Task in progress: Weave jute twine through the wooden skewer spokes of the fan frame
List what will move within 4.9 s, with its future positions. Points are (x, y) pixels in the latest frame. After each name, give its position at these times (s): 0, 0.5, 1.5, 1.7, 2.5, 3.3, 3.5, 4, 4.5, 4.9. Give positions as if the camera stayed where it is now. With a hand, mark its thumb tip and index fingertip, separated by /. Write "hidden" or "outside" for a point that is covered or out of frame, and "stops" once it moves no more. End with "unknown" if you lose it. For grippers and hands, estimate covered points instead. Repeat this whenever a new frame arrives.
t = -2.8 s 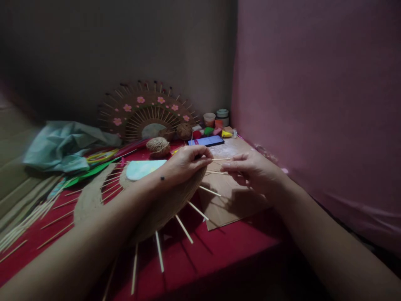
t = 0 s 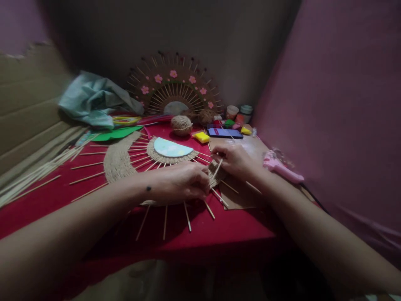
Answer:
woven jute fan frame with skewer spokes and pale blue center: (164, 166) (169, 164) (171, 172) (171, 172) (172, 174) (173, 174) (172, 175) (166, 177) stops
strand of jute twine: (216, 171) (213, 164) (208, 181) (206, 185) (200, 186) (172, 176) (163, 179) (144, 204) (144, 196) (155, 177)
left hand: (207, 197)/(201, 201) (200, 199)/(197, 209) (213, 240)/(220, 241) (216, 241)/(222, 242) (192, 226)/(198, 228) (163, 208)/(168, 209) (147, 216)/(151, 227) (134, 255)/(144, 263) (129, 243)/(136, 248) (136, 200)/(137, 212)
right hand: (216, 156)/(213, 159) (221, 155)/(238, 165) (208, 197)/(204, 203) (206, 203)/(206, 205) (205, 201)/(198, 205) (206, 198)/(199, 203) (205, 202)/(198, 203) (162, 222)/(168, 221) (164, 219)/(169, 217) (173, 195)/(174, 202)

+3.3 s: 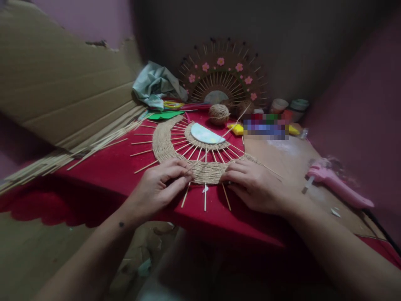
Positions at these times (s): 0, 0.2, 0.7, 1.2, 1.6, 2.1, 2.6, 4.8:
strand of jute twine: (204, 155) (196, 155) (178, 171) (179, 164) (189, 152) (189, 150) (188, 149) (182, 146)
left hand: (192, 180)/(195, 183) (179, 180)/(180, 191) (166, 206)/(171, 216) (163, 196)/(167, 202) (172, 167)/(171, 177) (172, 167)/(173, 174) (171, 166)/(173, 175) (168, 169)/(171, 173)
right hand: (230, 184)/(223, 188) (229, 188)/(222, 187) (188, 192)/(192, 193) (191, 189)/(194, 190) (201, 172)/(201, 179) (188, 191)/(189, 158) (204, 175)/(207, 147) unknown

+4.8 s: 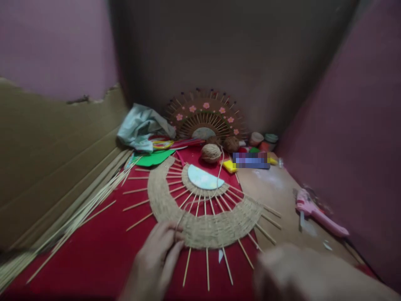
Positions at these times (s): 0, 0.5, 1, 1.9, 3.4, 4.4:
strand of jute twine: (190, 205) (200, 206) (202, 206) (187, 232) (191, 202) hidden
left hand: (181, 241)/(183, 244) (184, 239)/(185, 244) (186, 240)/(184, 246) (166, 260)/(167, 270) (166, 243)/(165, 234) unknown

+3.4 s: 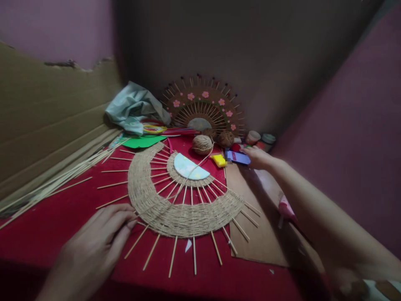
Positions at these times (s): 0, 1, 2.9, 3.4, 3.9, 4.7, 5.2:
strand of jute twine: (170, 191) hidden hidden hidden (171, 195) (153, 184) (119, 200)
right hand: (247, 163)/(240, 152) (247, 164)/(237, 157) (248, 164)/(239, 156) (246, 164)/(238, 155) (247, 159)/(240, 154) (139, 214)/(131, 216) (138, 212)/(136, 212)

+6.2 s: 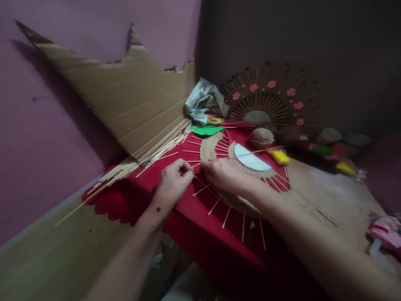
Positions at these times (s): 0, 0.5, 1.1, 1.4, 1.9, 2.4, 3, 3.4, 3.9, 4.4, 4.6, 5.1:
woven jute fan frame with skewer spokes and pale blue center: (246, 177) (247, 178) (248, 178) (248, 178) (246, 178) (247, 178) (254, 178) stops
strand of jute twine: (199, 166) (195, 166) (197, 166) (197, 167) (202, 164) (212, 165) (224, 165) (226, 170) (245, 168) (268, 85) (223, 88) (191, 154)
left hand: (192, 172)/(191, 173) (186, 176)/(187, 173) (188, 178)/(188, 172) (195, 175)/(188, 170) (206, 168)/(200, 164) unknown
right hand: (208, 171)/(203, 173) (208, 171)/(204, 170) (209, 170)/(205, 170) (210, 169)/(206, 169) (207, 169)/(202, 168) (209, 173)/(203, 171) (226, 189)/(220, 193) (239, 201)/(233, 206) stops

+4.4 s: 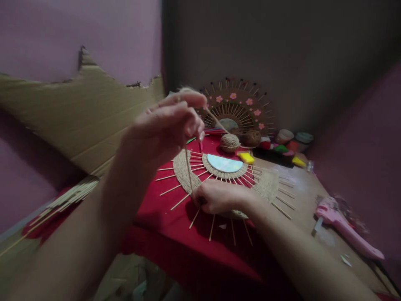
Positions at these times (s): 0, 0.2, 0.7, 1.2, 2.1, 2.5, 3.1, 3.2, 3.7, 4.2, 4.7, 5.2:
woven jute fan frame with skewer spokes and pale blue center: (224, 181) (223, 183) (222, 183) (222, 184) (223, 184) (221, 185) (219, 185) (219, 186) (220, 186) (222, 185) (218, 190) (219, 193)
strand of jute twine: (195, 105) (165, 107) (156, 166) (156, 165) (153, 169) (157, 166) (167, 176) (167, 177) (161, 168) (159, 164) (167, 163) (178, 168)
left hand: (188, 110)/(204, 106) (157, 112)/(163, 122) (174, 209)/(173, 209) (171, 191)/(168, 194) (158, 192)/(159, 196) (159, 187)/(160, 191) (163, 173)/(163, 175) (160, 172)/(160, 174) (155, 171)/(159, 173) (147, 172)/(155, 164) (150, 169)/(158, 169) (154, 176)/(165, 174)
right hand: (209, 207)/(202, 212) (209, 207)/(202, 213) (210, 207)/(203, 213) (208, 207)/(200, 211) (177, 183)/(178, 186) (178, 184)/(177, 187) (179, 192)/(177, 195) (179, 193)/(178, 196) (169, 172)/(167, 172) (173, 170)/(173, 170) (168, 186)/(169, 186) (174, 203)/(176, 204)

